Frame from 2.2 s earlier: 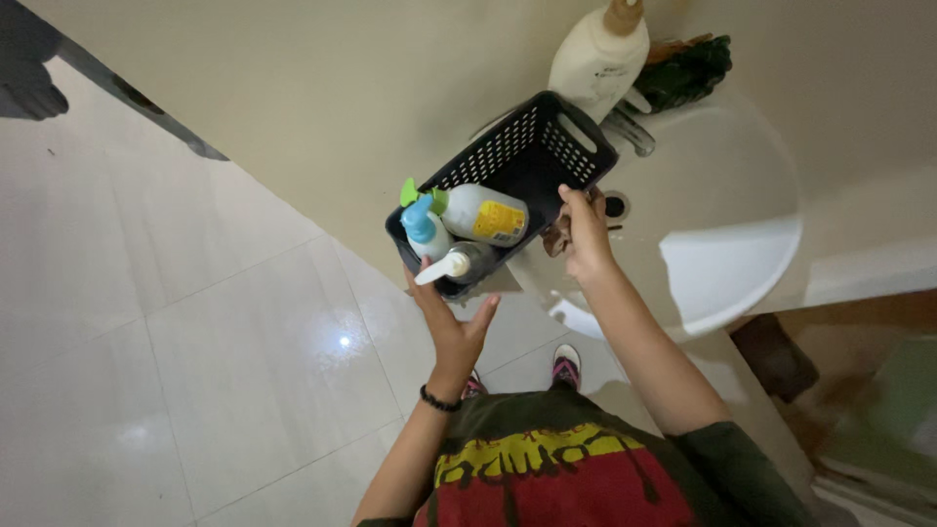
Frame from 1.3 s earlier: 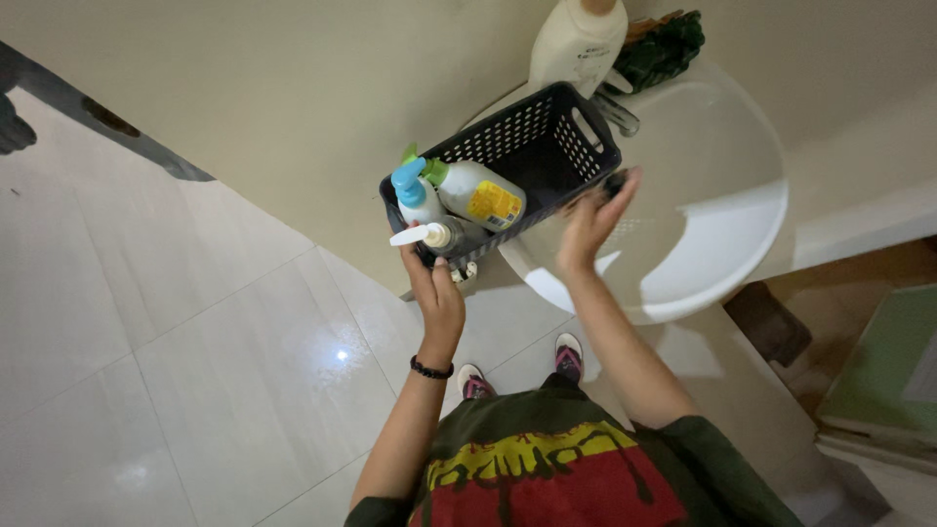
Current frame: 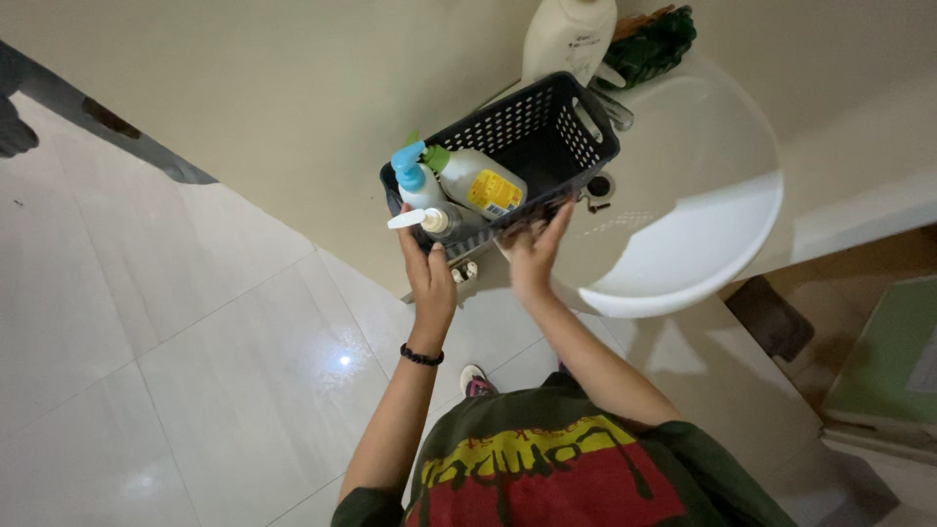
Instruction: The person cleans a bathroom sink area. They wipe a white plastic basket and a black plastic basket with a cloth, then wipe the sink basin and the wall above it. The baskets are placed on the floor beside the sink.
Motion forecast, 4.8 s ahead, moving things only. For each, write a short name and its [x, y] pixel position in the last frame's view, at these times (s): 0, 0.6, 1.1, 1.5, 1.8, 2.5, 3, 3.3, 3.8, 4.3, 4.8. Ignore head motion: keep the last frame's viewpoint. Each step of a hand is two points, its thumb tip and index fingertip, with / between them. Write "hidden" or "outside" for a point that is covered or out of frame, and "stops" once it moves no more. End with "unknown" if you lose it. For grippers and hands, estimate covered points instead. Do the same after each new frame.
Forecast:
black perforated plastic basket: [502, 161] [503, 163] [501, 164] [521, 181] [526, 182] [527, 176] [523, 165] [526, 161] [526, 162] [523, 167] [524, 170]
brown cloth: [524, 228] [572, 220] [594, 142] [565, 208] [567, 219] [641, 187] [591, 212] [551, 228] [520, 249] [587, 204] [579, 209]
green-pump bottle with yellow label: [480, 183] [481, 183] [480, 186] [496, 196] [504, 197] [507, 192] [501, 184] [507, 185] [507, 184] [505, 190] [504, 194]
blue-pump white bottle: [419, 186] [417, 185] [416, 191] [433, 190] [436, 191] [441, 191] [440, 192] [450, 195] [453, 194] [445, 200] [441, 209]
clear bottle with white pump: [454, 224] [451, 223] [448, 226] [460, 229] [467, 226] [477, 225] [479, 223] [488, 226] [490, 225] [485, 233] [482, 238]
left hand: [435, 248]/[405, 205] [434, 248]/[403, 207] [434, 252]/[402, 211] [440, 253]/[408, 206] [461, 251]/[412, 203] [476, 253]/[439, 224] [484, 252]/[464, 250] [491, 258]/[470, 262] [492, 256]/[471, 260] [488, 261]/[467, 265] [484, 265]/[464, 266]
right hand: [524, 225]/[574, 197] [607, 192]/[623, 167] [645, 134]/[664, 81] [549, 217]/[558, 166] [572, 235]/[552, 197] [664, 197]/[669, 174] [581, 216]/[617, 206] [573, 208]/[601, 190] [538, 237]/[565, 210] [606, 183]/[628, 166] [608, 188]/[613, 173]

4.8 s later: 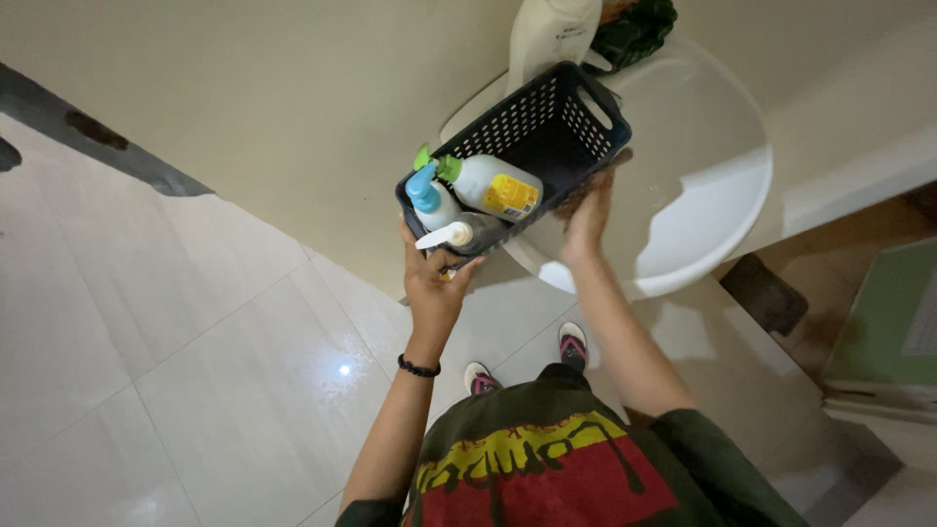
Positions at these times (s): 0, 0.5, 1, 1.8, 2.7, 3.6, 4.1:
black perforated plastic basket: [515, 161] [507, 147] [505, 150] [516, 179] [489, 215] [506, 215] [509, 219]
brown cloth: [574, 198] [518, 228] [582, 170] [632, 181] [607, 273] [589, 283] [606, 234]
green-pump bottle with yellow label: [496, 186] [487, 178] [486, 179] [490, 199] [478, 214] [497, 214] [502, 218]
blue-pump white bottle: [433, 205] [423, 200] [421, 200] [424, 208] [406, 197] [430, 192] [434, 200]
clear bottle with white pump: [477, 233] [469, 227] [466, 228] [459, 243] [425, 243] [452, 241] [453, 240]
left hand: [481, 260]/[460, 262] [477, 254]/[457, 258] [472, 255]/[453, 260] [459, 272]/[437, 270] [581, 289]/[569, 269] [604, 284]/[578, 277] [602, 285]/[575, 278]
right hand: [602, 175]/[607, 159] [525, 226]/[550, 199] [596, 148]/[628, 124] [648, 149]/[630, 137] [612, 237]/[600, 225] [595, 259]/[578, 232] [596, 225]/[593, 182]

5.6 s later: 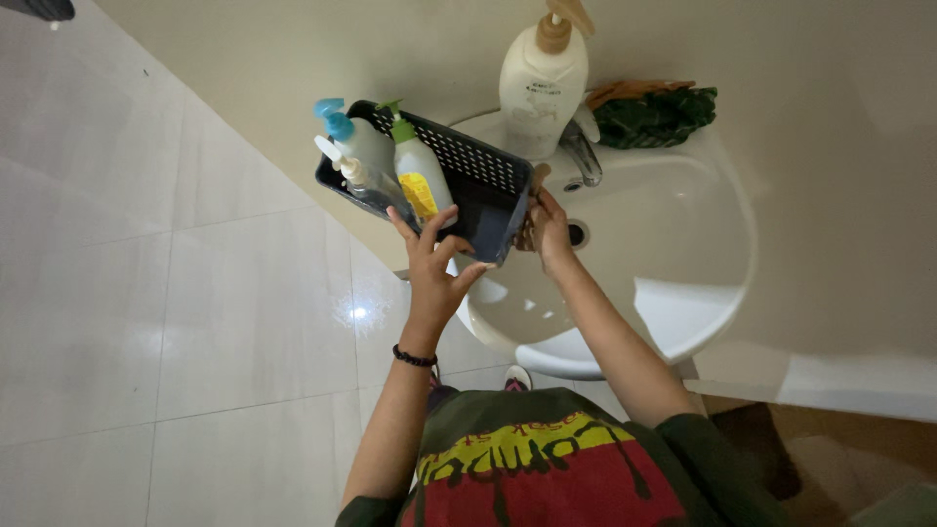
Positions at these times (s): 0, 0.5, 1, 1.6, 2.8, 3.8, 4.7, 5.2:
black perforated plastic basket: [427, 183] [426, 177] [422, 184] [426, 196] [483, 184] [515, 175] [492, 165] [486, 162]
brown cloth: [530, 217] [494, 286] [517, 240] [550, 211] [535, 229] [561, 281] [523, 237] [524, 220]
green-pump bottle with yellow label: [420, 179] [419, 175] [416, 183] [422, 187] [492, 182] [520, 182] [498, 171] [493, 169]
blue-pump white bottle: [360, 143] [362, 134] [358, 146] [366, 150] [491, 117] [533, 119] [510, 97] [501, 93]
clear bottle with white pump: [370, 184] [371, 181] [365, 188] [367, 191] [464, 144] [502, 138] [483, 120] [474, 117]
left hand: [491, 268]/[466, 256] [491, 264]/[468, 251] [486, 264]/[462, 253] [467, 289]/[444, 275] [426, 231]/[447, 176] [531, 282]/[515, 273] [508, 275]/[485, 268] [504, 272]/[480, 266]
right hand: [534, 209]/[523, 188] [504, 269]/[501, 246] [533, 217]/[509, 210] [560, 205]/[552, 194] [514, 255]/[525, 211] [581, 264]/[571, 252] [524, 236]/[540, 191] [518, 228]/[538, 178]

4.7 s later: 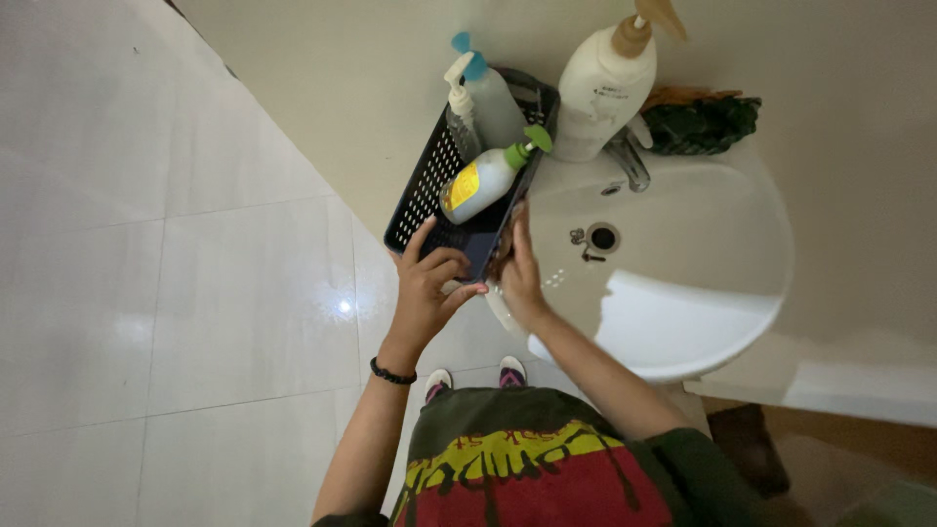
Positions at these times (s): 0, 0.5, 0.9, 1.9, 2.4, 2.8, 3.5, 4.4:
black perforated plastic basket: [473, 176] [466, 173] [477, 170] [504, 196] [502, 190] [497, 197] [488, 192] [493, 198]
brown cloth: [504, 249] [505, 232] [527, 204] [578, 209] [516, 268] [570, 205] [552, 215] [572, 197]
green-pump bottle with yellow label: [479, 183] [474, 180] [484, 178] [514, 205] [508, 201] [503, 205] [495, 200] [476, 244]
blue-pump white bottle: [493, 107] [484, 102] [498, 98] [549, 137] [544, 130] [538, 137] [528, 131] [512, 178]
clear bottle with white pump: [464, 129] [455, 125] [467, 120] [512, 149] [509, 145] [504, 152] [493, 144] [455, 213]
left hand: [484, 290]/[461, 282] [480, 287]/[456, 280] [483, 287]/[459, 281] [477, 297]/[459, 290] [477, 296]/[458, 290] [474, 297]/[452, 296] [467, 294]/[448, 292] [466, 303]/[446, 304]
right hand: [505, 248]/[523, 203] [499, 239]/[521, 191] [537, 209]/[547, 176] [596, 190]/[606, 191] [510, 281]/[531, 240] [580, 194]/[606, 156] [562, 200]/[582, 170] [592, 177]/[603, 153]

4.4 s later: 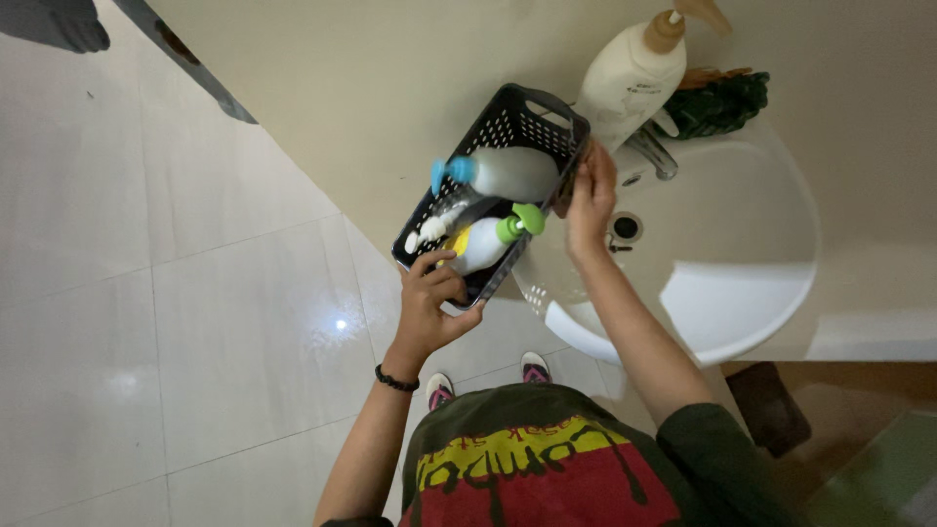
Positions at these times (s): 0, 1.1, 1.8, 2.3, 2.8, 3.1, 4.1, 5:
black perforated plastic basket: [492, 196] [514, 222] [514, 227] [516, 230] [521, 227] [525, 224] [510, 226] [489, 231]
brown cloth: [570, 187] [609, 217] [605, 242] [612, 247] [614, 253] [620, 255] [692, 226] [598, 240]
green-pump bottle with yellow label: [480, 243] [469, 241] [467, 245] [470, 247] [484, 244] [489, 241] [477, 251] [455, 257]
blue-pump white bottle: [509, 174] [544, 234] [538, 247] [535, 253] [543, 254] [548, 250] [547, 247] [517, 254]
clear bottle with white pump: [457, 215] [477, 200] [476, 209] [477, 212] [491, 209] [493, 203] [478, 204] [461, 216]
left hand: [478, 303]/[458, 306] [441, 272]/[410, 265] [442, 270]/[410, 255] [447, 268]/[417, 253] [463, 261]/[459, 207] [462, 275]/[479, 247] [462, 278]/[450, 266] [477, 289]/[445, 280]
right hand: [587, 165]/[595, 141] [568, 308]/[598, 274] [561, 328]/[585, 292] [560, 306]/[597, 296] [570, 295]/[600, 296] [573, 294]/[600, 300] [740, 216]/[701, 217] [613, 226]/[613, 204]

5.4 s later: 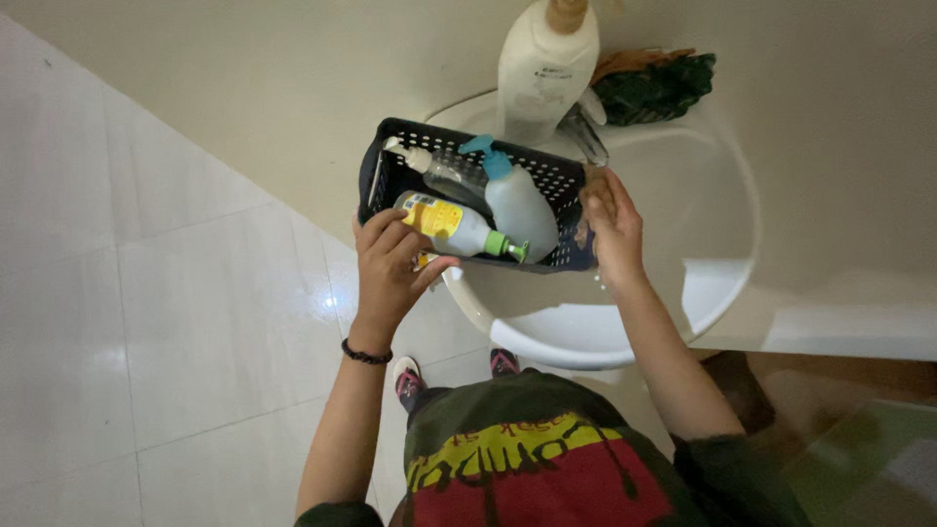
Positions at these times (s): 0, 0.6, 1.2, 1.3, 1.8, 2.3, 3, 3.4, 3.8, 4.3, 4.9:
black perforated plastic basket: [480, 196] [472, 203] [464, 192] [463, 190] [463, 184] [459, 190] [456, 186] [457, 177] [457, 175] [458, 166] [456, 167]
brown cloth: [593, 205] [560, 173] [555, 164] [551, 160] [551, 157] [547, 162] [551, 161] [556, 163] stops
green-pump bottle with yellow label: [447, 224] [438, 225] [417, 211] [402, 202] [376, 184] [376, 184] [375, 185] [382, 145] [380, 147] [398, 165] [415, 161]
blue-pump white bottle: [518, 209] [523, 215] [507, 214] [504, 215] [484, 224] [484, 224] [484, 224] [484, 224] [484, 224] [505, 221] [505, 220]
clear bottle with white pump: [451, 176] [445, 179] [432, 170] [429, 166] [426, 165] [432, 174] [451, 180] [461, 183] [461, 183] hidden hidden
left hand: [458, 265]/[425, 251] [437, 240]/[413, 241] [506, 236]/[499, 230] [492, 209]/[489, 211] [381, 131]/[332, 131] [421, 150]/[386, 118] [465, 155]/[451, 150] [422, 149]/[409, 162] [442, 135]/[428, 146] [522, 155]/[506, 151] [493, 202]/[487, 182]
right hand: [591, 199]/[603, 172] [564, 179]/[554, 156] [551, 171]/[549, 152] [551, 169]/[549, 143] [551, 167]/[547, 140] [546, 171]/[542, 144] [552, 172]/[547, 145] [554, 169]/[549, 142] stops

